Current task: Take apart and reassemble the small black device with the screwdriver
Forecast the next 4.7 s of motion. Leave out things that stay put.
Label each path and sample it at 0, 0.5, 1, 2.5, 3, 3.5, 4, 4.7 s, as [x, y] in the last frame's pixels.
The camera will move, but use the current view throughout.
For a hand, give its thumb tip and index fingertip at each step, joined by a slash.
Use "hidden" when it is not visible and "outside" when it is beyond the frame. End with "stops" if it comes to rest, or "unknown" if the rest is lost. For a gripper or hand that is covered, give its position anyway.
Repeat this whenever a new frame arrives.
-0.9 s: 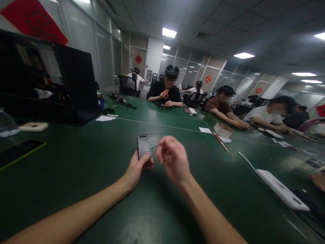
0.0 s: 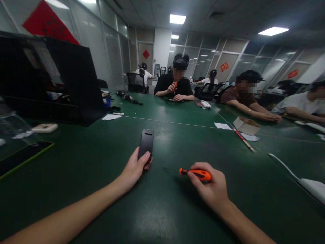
small black device body with green circuit board: [146, 146] [148, 148] [147, 151] [159, 167] [160, 171] [160, 174] [162, 178] [164, 188]
black device cover plate: [146, 146] [148, 149] [150, 153] [161, 168] [161, 173] [161, 175] [163, 180] [164, 186]
orange and black screwdriver: [192, 174] [186, 175] [183, 177] [192, 190] [202, 186] [202, 188] [203, 188] [190, 189]
left hand: [150, 152]/[150, 156] [152, 155]/[150, 158] [152, 159]/[148, 154] [160, 171]/[155, 175] [160, 176]/[156, 180] [160, 178]/[154, 180] [161, 184]/[155, 185] [161, 181]/[167, 180]
right hand: [188, 173]/[191, 171] [190, 179]/[192, 172] [185, 180]/[182, 173] [197, 196]/[202, 187] [202, 187]/[210, 177] [203, 189]/[207, 182] [203, 188]/[212, 175] [192, 194]/[190, 183]

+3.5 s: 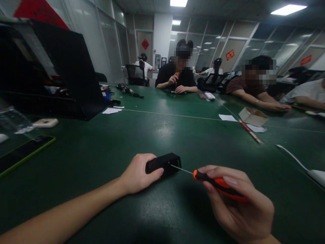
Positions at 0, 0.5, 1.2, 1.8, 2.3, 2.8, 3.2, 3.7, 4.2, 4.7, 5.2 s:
small black device body with green circuit board: [164, 165] [165, 170] [168, 179] [169, 180] stops
black device cover plate: [165, 167] [166, 171] [168, 177] stops
orange and black screwdriver: [209, 180] [210, 179] [195, 180] [206, 175] [199, 166] [179, 154] [181, 153] [182, 158] [176, 151] [176, 155] [180, 154]
left hand: [164, 169]/[158, 172] [165, 175]/[159, 176] [164, 173]/[171, 172] [169, 183]/[171, 170] [171, 185]/[172, 168] stops
right hand: [210, 181]/[217, 174] [209, 180]/[222, 167] [197, 185]/[196, 175] [204, 175]/[216, 160] [200, 170]/[207, 148] [177, 150]/[172, 149] [184, 153]/[171, 149] [183, 160]/[174, 158] [176, 157]/[177, 156] [184, 156]/[165, 151] [177, 158]/[174, 152]

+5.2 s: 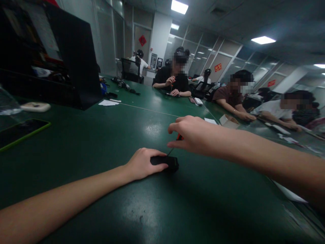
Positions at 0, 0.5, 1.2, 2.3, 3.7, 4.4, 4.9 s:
small black device body with green circuit board: [165, 164] [164, 164] [164, 164] [164, 164] [164, 164] [160, 153] [163, 161]
black device cover plate: [165, 161] [164, 161] [164, 161] [164, 161] [164, 161] [160, 151] [163, 161]
orange and black screwdriver: [178, 140] [177, 145] [173, 139] [176, 140] [179, 150] [178, 145] [176, 144]
left hand: [166, 166]/[167, 156] [166, 166]/[167, 156] [166, 166]/[167, 156] [166, 166]/[167, 156] [166, 166]/[167, 156] [162, 156]/[158, 147] [166, 157]/[169, 151]
right hand: [175, 143]/[172, 139] [165, 134]/[179, 136] [179, 141]/[167, 140] [171, 140]/[174, 137] [176, 149]/[172, 139] [168, 144]/[170, 150] [166, 144]/[169, 146]

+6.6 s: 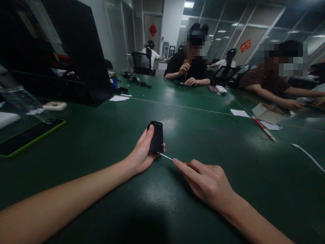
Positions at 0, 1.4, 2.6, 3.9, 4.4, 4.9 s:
small black device body with green circuit board: [155, 140] [156, 145] [157, 148] [161, 148] [163, 148] [167, 153]
black device cover plate: [156, 138] [157, 143] [157, 146] [161, 148] [165, 147] [167, 153]
orange and black screwdriver: [185, 164] [187, 160] [195, 168] [199, 159] [186, 155] [188, 156]
left hand: [153, 124]/[159, 130] [155, 129]/[165, 139] [156, 131]/[169, 140] [161, 133]/[171, 142] [162, 137]/[161, 134] [165, 139]/[168, 138]
right hand: [186, 171]/[174, 160] [187, 164]/[175, 155] [192, 174]/[180, 163] [202, 164]/[187, 150] [189, 163]/[176, 144] [185, 159]/[181, 143]

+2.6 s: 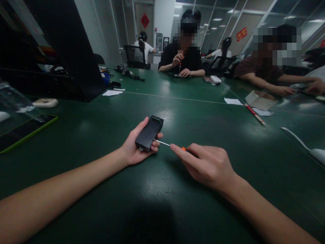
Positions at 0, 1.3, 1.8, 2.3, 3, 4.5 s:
small black device body with green circuit board: [149, 135] [152, 134] [155, 133] [158, 138] [162, 141] [164, 136]
black device cover plate: [149, 133] [152, 134] [156, 133] [158, 138] [169, 145] [186, 141]
orange and black screwdriver: [185, 150] [189, 141] [177, 139] [179, 139] hidden hidden
left hand: [148, 119]/[161, 127] [152, 119]/[162, 128] [152, 122]/[153, 122] [155, 123]/[160, 124] [171, 143]/[161, 124] [172, 138]/[169, 128]
right hand: [182, 155]/[171, 146] [191, 145]/[177, 134] [180, 146]/[167, 129] [176, 143]/[172, 128] [164, 154]/[166, 140] [178, 140]/[175, 138]

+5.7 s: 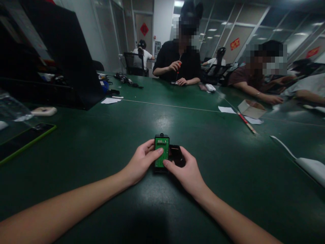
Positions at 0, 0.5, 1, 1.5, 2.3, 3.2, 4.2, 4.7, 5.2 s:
small black device body with green circuit board: [161, 154] [159, 153] [157, 152] [157, 155] [155, 154] [160, 153] [158, 149] [159, 153] [160, 155]
black device cover plate: [177, 155] [174, 157] [174, 158] [173, 159] [172, 158] [175, 156] [173, 155] [166, 158] [165, 160]
left hand: [163, 149]/[165, 143] [163, 146]/[164, 140] [160, 145]/[162, 141] [159, 144]/[161, 139] [158, 142]/[160, 140] [161, 157]/[164, 139] [162, 151]/[162, 139] [164, 157]/[162, 137] [166, 161]/[164, 139]
right hand: [164, 160]/[167, 151] [161, 162]/[164, 160] [160, 163]/[162, 162] [159, 164]/[163, 163] [158, 164]/[161, 163] [163, 161]/[169, 164] [174, 151]/[169, 144] [170, 154]/[169, 150] [169, 156]/[172, 153]

